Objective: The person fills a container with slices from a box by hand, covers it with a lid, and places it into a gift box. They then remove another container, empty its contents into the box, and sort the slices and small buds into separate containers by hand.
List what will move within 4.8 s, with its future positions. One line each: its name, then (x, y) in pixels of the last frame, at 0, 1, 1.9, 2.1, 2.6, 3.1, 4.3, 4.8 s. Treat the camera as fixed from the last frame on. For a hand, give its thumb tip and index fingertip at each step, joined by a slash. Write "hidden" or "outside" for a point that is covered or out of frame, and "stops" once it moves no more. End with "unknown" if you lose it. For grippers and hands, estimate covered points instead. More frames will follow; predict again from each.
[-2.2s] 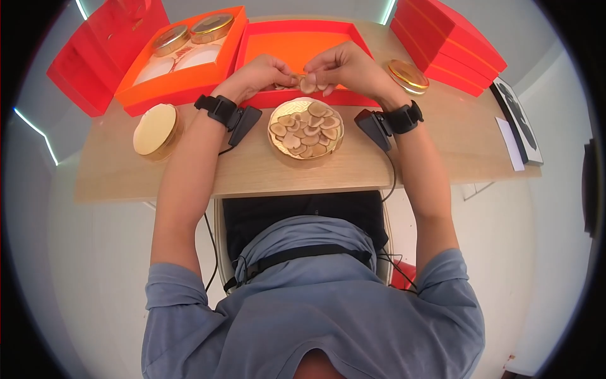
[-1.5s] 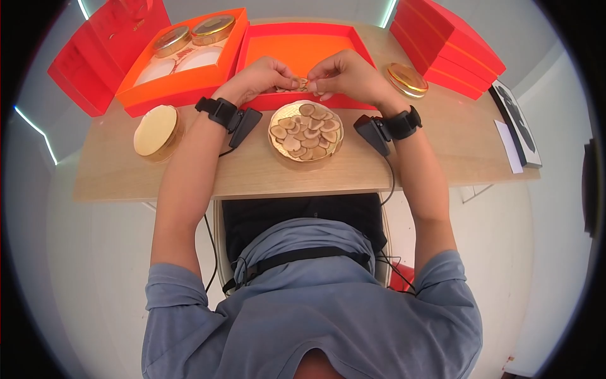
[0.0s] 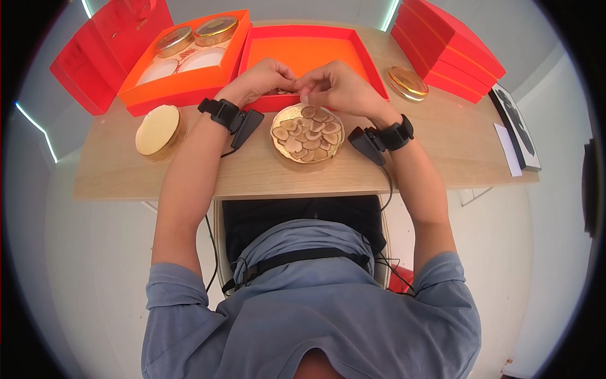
handful of tan slices: (292, 85) (296, 77) (289, 61) (289, 61) (289, 63) (289, 62) (301, 75) (296, 78)
left hand: (297, 87)/(297, 86) (299, 77)/(295, 79) (290, 61)/(286, 64) (290, 61)/(286, 64) (290, 62)/(286, 66) (291, 61)/(287, 64) (303, 79)/(302, 80) (298, 79)/(300, 78)
right hand: (308, 98)/(297, 89) (331, 105)/(320, 100) (324, 116)/(301, 97) (336, 114)/(317, 98) (341, 99)/(333, 91) (299, 102)/(291, 96) (307, 73)/(306, 68) (302, 104)/(299, 95)

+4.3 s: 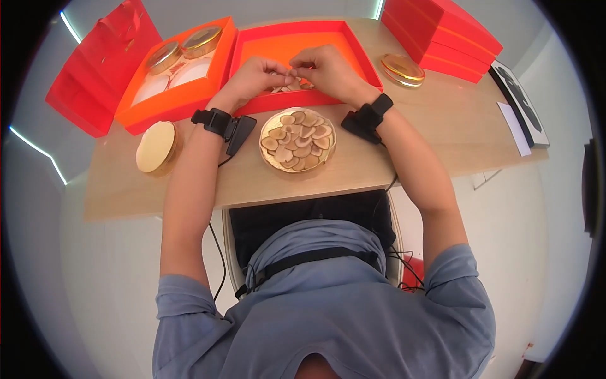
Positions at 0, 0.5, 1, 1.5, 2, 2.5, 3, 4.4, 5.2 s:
right hand: (294, 73)/(292, 68) (291, 106)/(287, 97) (289, 106)/(286, 98) (298, 85)/(299, 79) (308, 103)/(313, 101) (308, 109)/(311, 105) (308, 96)/(312, 96) (302, 76)/(300, 68) (306, 72)/(307, 66)

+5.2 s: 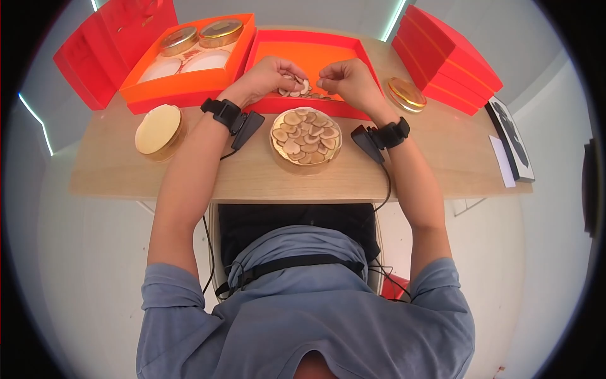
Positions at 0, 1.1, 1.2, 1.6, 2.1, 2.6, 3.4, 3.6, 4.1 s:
handful of tan slices: (300, 84) (289, 78) (289, 78) (292, 79) stops
right hand: (321, 82)/(322, 77) (290, 110)/(285, 107) (292, 114)/(288, 110) (284, 119)/(286, 111) (306, 78)/(304, 75) (304, 80)/(301, 75) (288, 137)/(284, 131) (284, 139)/(281, 138) (306, 82)/(310, 75)

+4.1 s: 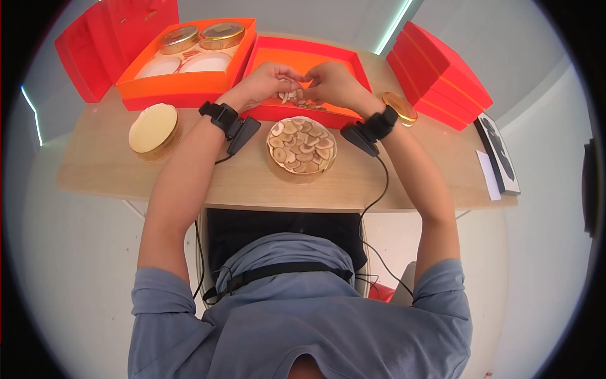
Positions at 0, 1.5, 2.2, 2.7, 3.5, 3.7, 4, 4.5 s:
right hand: (304, 92)/(308, 85) (283, 135)/(284, 135) (299, 98)/(300, 88) (300, 88)/(297, 88) (325, 149)/(322, 144) (326, 158)/(321, 151) (325, 159)/(321, 151) (319, 111)/(322, 109)

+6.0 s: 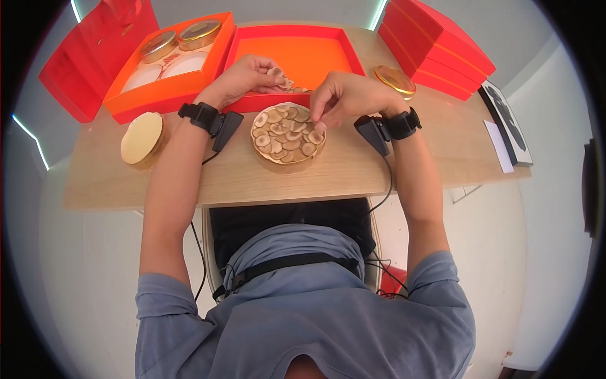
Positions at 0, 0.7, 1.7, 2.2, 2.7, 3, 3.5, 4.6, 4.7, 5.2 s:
round gold-lined container of slices: (288, 136) (288, 136) (288, 136) (279, 137) (279, 140) (281, 141) (297, 131) (148, 60) (148, 62) (147, 67)
clear lid with gold rim: (395, 81) (395, 81) (309, 99) (263, 127) (263, 134) (269, 134) (303, 128) (148, 48) (146, 53) (146, 63)
left hand: (283, 76)/(283, 77) (279, 68)/(279, 71) (271, 84)/(256, 96) (258, 95)/(260, 117) (265, 113)/(254, 125) (267, 119)/(255, 122) (312, 163)/(290, 104) (156, 59)/(136, 46) (155, 63)/(135, 52) (156, 78)/(144, 59)
right hand: (318, 128)/(317, 123) (364, 43)/(372, 47) (308, 139)/(314, 78) (268, 162)/(269, 105) (268, 169)/(269, 111) (271, 164)/(275, 107) (345, 88)/(336, 81) (365, 77)/(357, 86) (365, 78)/(357, 87) (360, 81)/(354, 90)

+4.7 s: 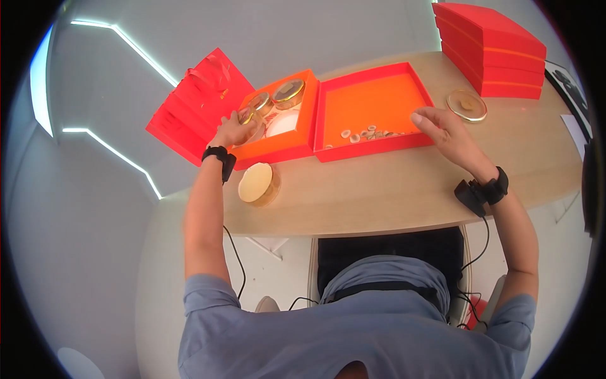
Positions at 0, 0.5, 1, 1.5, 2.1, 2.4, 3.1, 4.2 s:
clear lid with gold rim: (247, 117) (249, 124) (248, 127) (243, 131) stops
round gold-lined container: (258, 184) (258, 184) (258, 184) (258, 184) (337, 193) (383, 180) (377, 182) (377, 182)
left hand: (256, 124)/(236, 114) (261, 136)/(247, 119) (266, 130)/(248, 121) (249, 153)/(229, 138) (340, 221)/(329, 166) (390, 218)/(360, 153) (359, 141)/(354, 125) (365, 132)/(367, 129)
right hand: (415, 117)/(418, 124) (412, 121)/(416, 128) (411, 123)/(415, 129) (417, 116)/(421, 121) (417, 117)/(415, 113) (388, 122)/(391, 122) (374, 134)/(374, 129) (368, 125)/(372, 127)

